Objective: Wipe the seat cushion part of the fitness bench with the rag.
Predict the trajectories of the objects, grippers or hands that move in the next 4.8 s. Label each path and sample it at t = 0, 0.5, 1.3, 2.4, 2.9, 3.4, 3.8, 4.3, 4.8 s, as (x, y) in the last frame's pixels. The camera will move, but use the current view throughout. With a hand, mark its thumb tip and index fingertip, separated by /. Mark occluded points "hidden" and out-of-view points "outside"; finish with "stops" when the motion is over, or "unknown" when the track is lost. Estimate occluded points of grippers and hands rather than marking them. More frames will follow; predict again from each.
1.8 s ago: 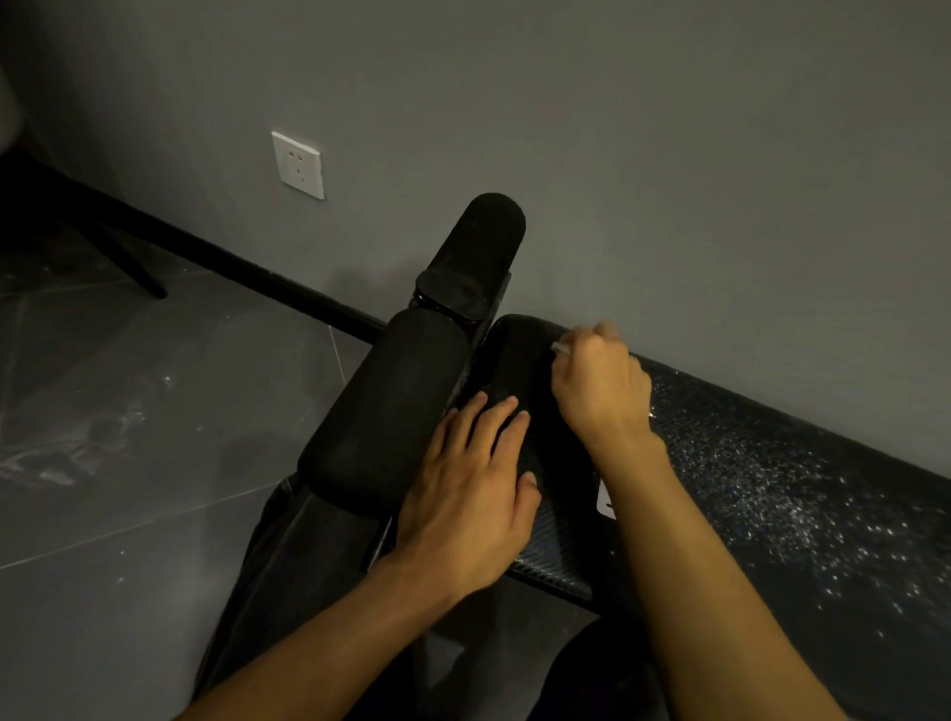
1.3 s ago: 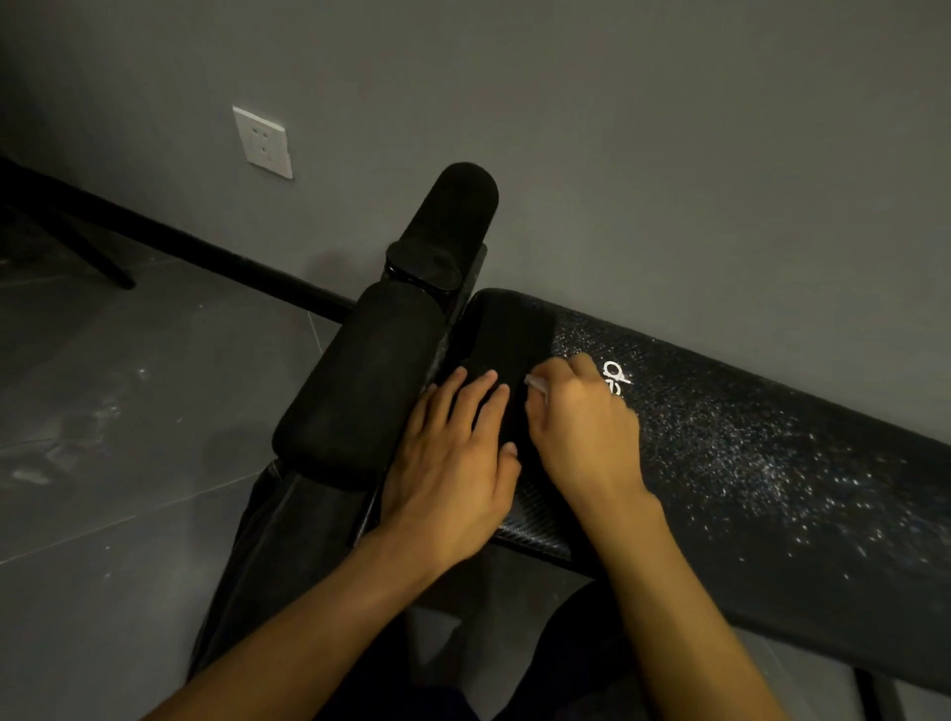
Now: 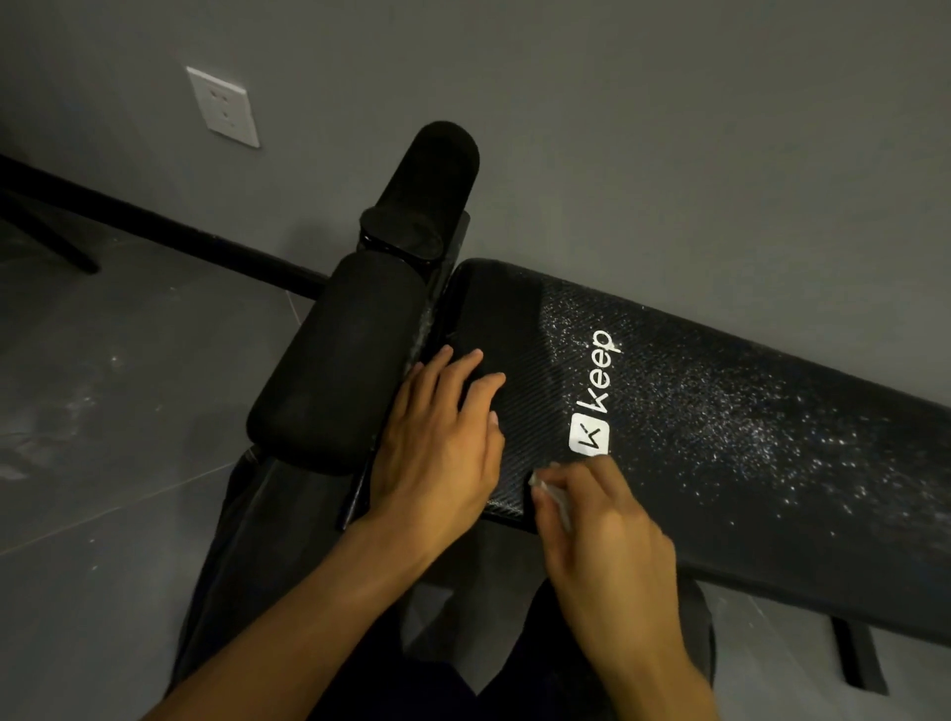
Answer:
small white rag: (553, 495) (566, 448) (564, 390) (548, 313) (537, 305) (560, 389) (561, 441) (576, 466) (591, 454)
left hand: (486, 413)/(489, 376) (528, 383)/(527, 335) (524, 383)/(514, 336) (526, 386)/(516, 334) (524, 388)/(514, 337) (525, 386)/(515, 340) (526, 386)/(530, 347) (528, 391)/(532, 349) (535, 392)/(546, 352)
right hand: (533, 489)/(538, 483) (549, 437)/(554, 431) (547, 382)/(558, 378) (541, 310)/(549, 302) (534, 302)/(538, 292) (549, 381)/(553, 377) (545, 434)/(550, 423) (556, 461)/(562, 454) (574, 447)/(580, 438)

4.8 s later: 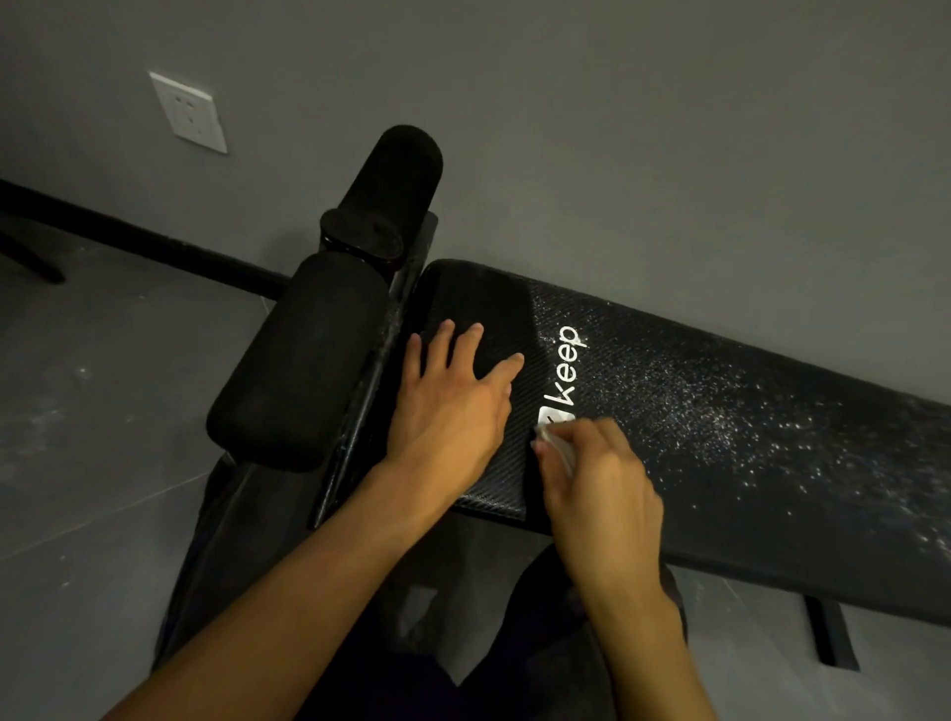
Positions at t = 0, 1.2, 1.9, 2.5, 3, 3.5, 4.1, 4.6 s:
small white rag: (557, 444) (546, 349) (539, 304) (544, 338) (557, 379) (574, 437) (590, 499) (608, 481)
left hand: (503, 387)/(514, 349) (520, 368)/(514, 326) (519, 368)/(512, 326) (513, 366)/(512, 332) (515, 368)/(524, 329) (523, 388)/(533, 361) (529, 388)/(538, 357) (544, 386)/(544, 341)
right hand: (540, 439)/(547, 430) (543, 343)/(546, 332) (535, 301)/(540, 294) (542, 334)/(547, 322) (549, 376)/(553, 367) (560, 430)/(565, 425) (568, 496)/(571, 483) (589, 476)/(593, 469)

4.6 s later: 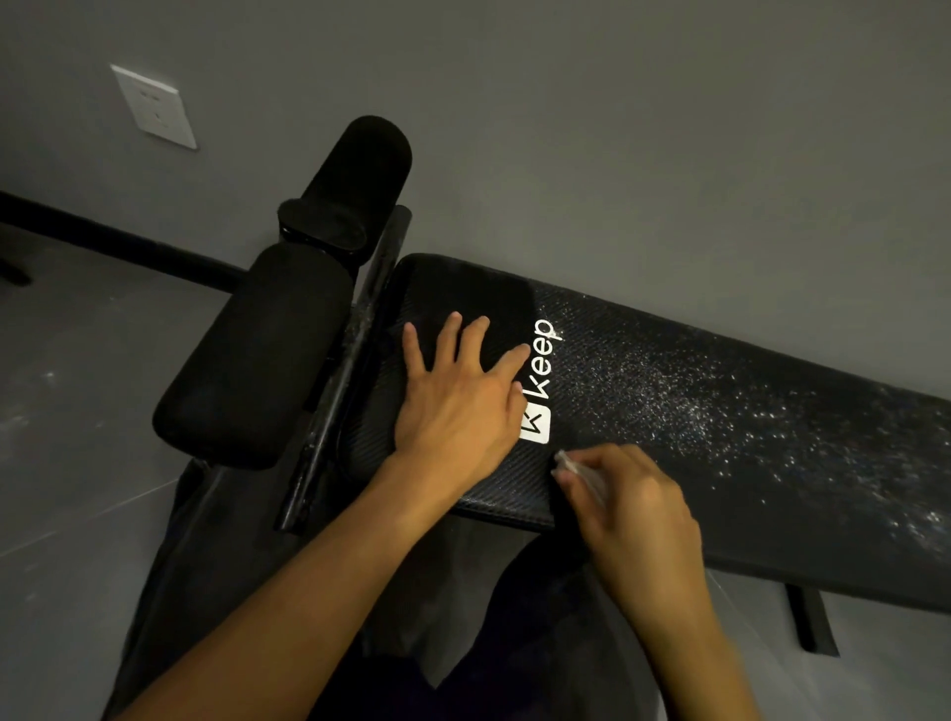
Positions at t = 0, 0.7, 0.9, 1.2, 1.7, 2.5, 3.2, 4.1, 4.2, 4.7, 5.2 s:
small white rag: (581, 473) (551, 381) (554, 374) (553, 386) (550, 339) (550, 303) (549, 382) (606, 510) (605, 482) (588, 401) (584, 371)
left hand: (518, 379)/(518, 334) (514, 379)/(515, 338) (514, 383)/(515, 336) (514, 381)/(515, 334) (514, 380)/(514, 334) (516, 379)/(514, 333) (517, 377)/(515, 334) (552, 417)/(555, 377) (555, 418)/(557, 377) (550, 418)/(550, 373) (550, 418)/(546, 368)
right hand: (563, 468)/(567, 461) (538, 373)/(546, 367) (542, 366)/(549, 359) (542, 375)/(540, 369) (541, 332)/(546, 325) (539, 299)/(547, 294) (542, 372)/(544, 373) (586, 508)/(585, 496) (585, 476)/(586, 464) (577, 394)/(582, 386) (574, 366)/(579, 358)

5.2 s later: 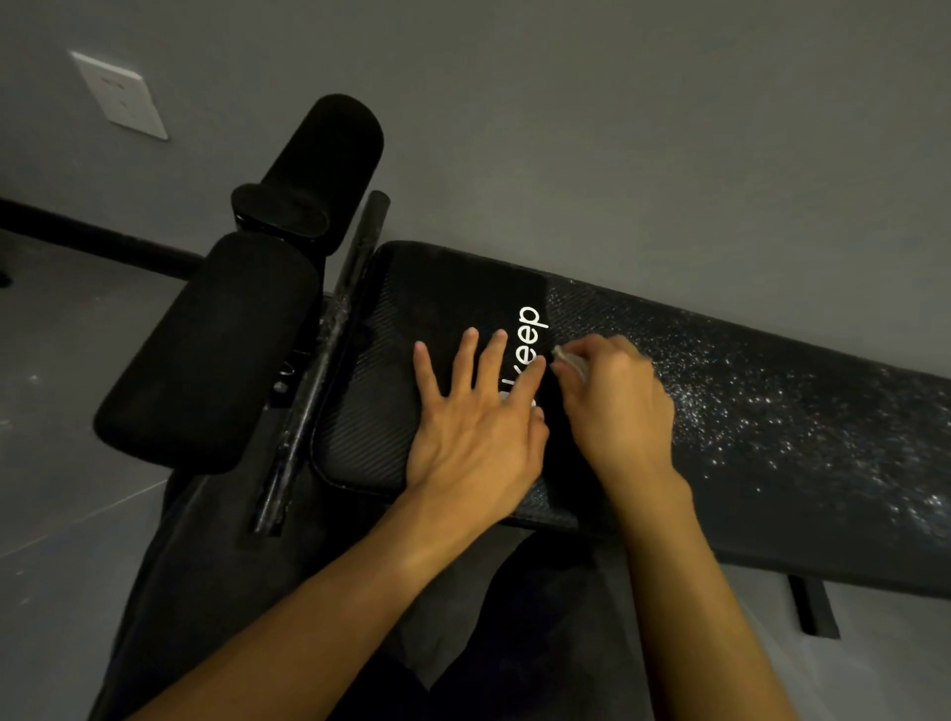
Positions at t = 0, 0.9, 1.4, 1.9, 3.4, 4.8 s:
small white rag: (571, 361) (564, 335) (563, 301) (564, 306) (622, 448) (586, 294)
left hand: (535, 411)/(532, 359) (535, 410)/(532, 357) (537, 412)/(531, 356) (542, 412)/(533, 356) (566, 392)/(565, 336) (566, 386)/(562, 329)
right hand: (560, 356)/(566, 348) (548, 329)/(555, 321) (548, 296)/(554, 291) (553, 303)/(557, 295) (606, 440)/(610, 429) (571, 293)/(579, 289)

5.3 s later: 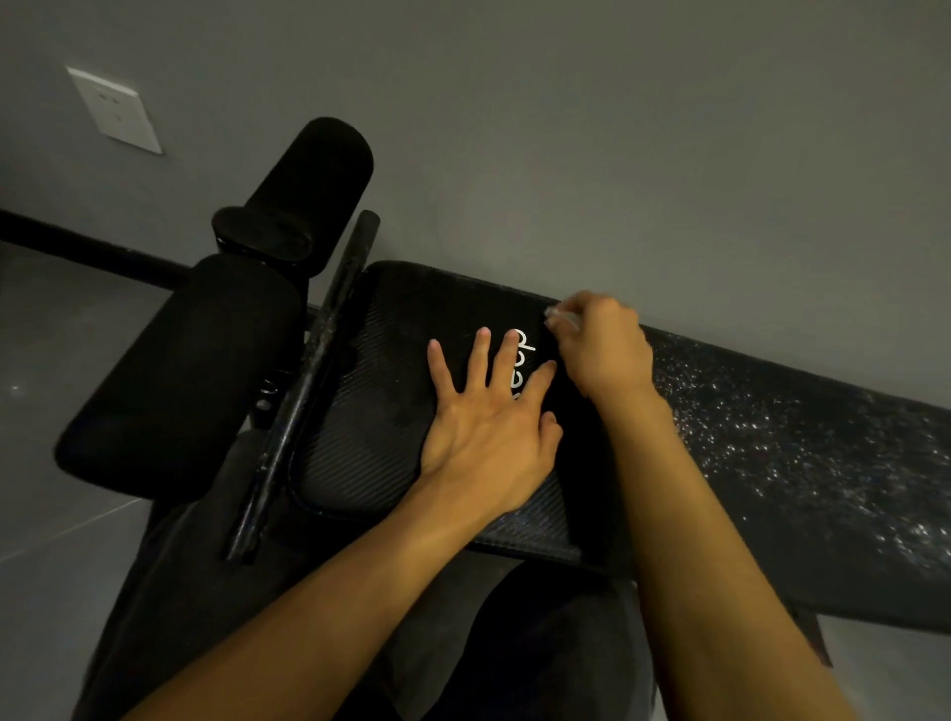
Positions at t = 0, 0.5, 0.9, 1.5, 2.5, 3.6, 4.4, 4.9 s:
small white rag: (563, 318) (587, 442) (605, 484) (646, 500) (628, 439) (610, 366) (602, 321) (580, 336)
left hand: (551, 411)/(546, 353) (550, 410)/(546, 355) (552, 410)/(558, 361) (603, 450)/(607, 396) (599, 448)/(589, 387) (594, 448)/(573, 379) stops
right hand: (551, 315)/(557, 312) (566, 432)/(571, 428) (584, 475)/(590, 468) (620, 495)/(634, 478) (610, 432)/(616, 428) (600, 359)/(608, 354) (592, 317)/(601, 313) (572, 332)/(576, 329)

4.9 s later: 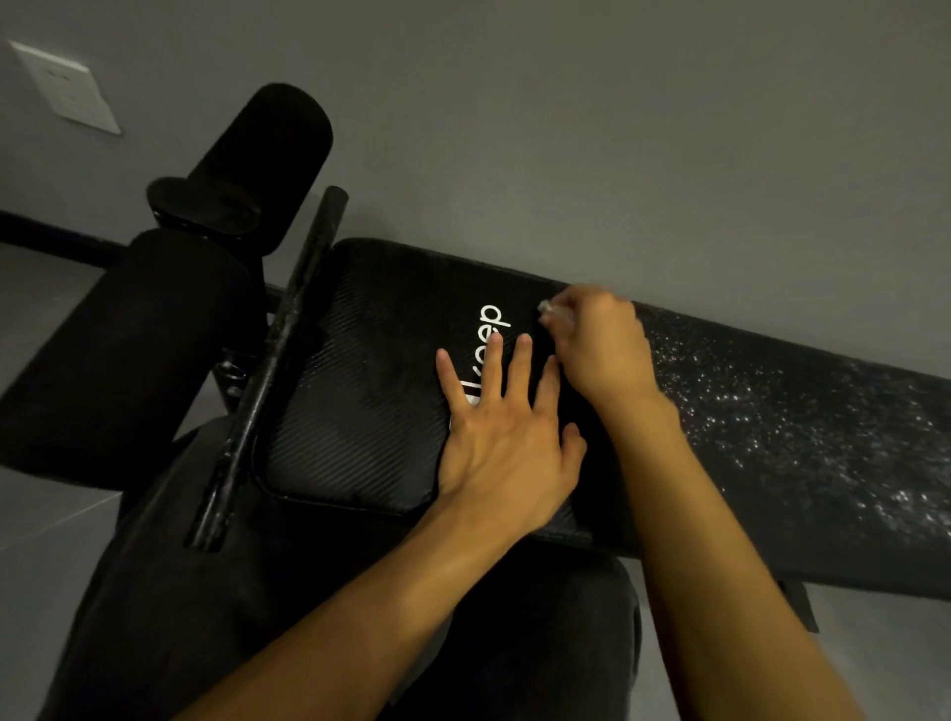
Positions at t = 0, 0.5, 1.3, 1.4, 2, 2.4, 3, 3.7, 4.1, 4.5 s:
small white rag: (556, 311) (579, 372) (608, 472) (613, 486) (622, 467) (629, 460) (638, 476) (631, 401) (618, 380) (610, 357)
left hand: (573, 424)/(549, 354) (561, 418)/(547, 357) (564, 424)/(556, 369) (563, 424)/(555, 369) (563, 427)/(558, 376) (568, 431)/(566, 382) (583, 425)/(595, 371) (594, 416)/(598, 359) (596, 413)/(589, 349) (595, 413)/(587, 348)
right hand: (547, 307)/(552, 304) (570, 365)/(578, 357) (589, 460)/(594, 455) (593, 473)/(598, 465) (605, 460)/(611, 453) (613, 453)/(621, 443) (620, 469)/(624, 458) (619, 400)/(630, 385) (612, 378)/(615, 367) (605, 356)/(610, 347)

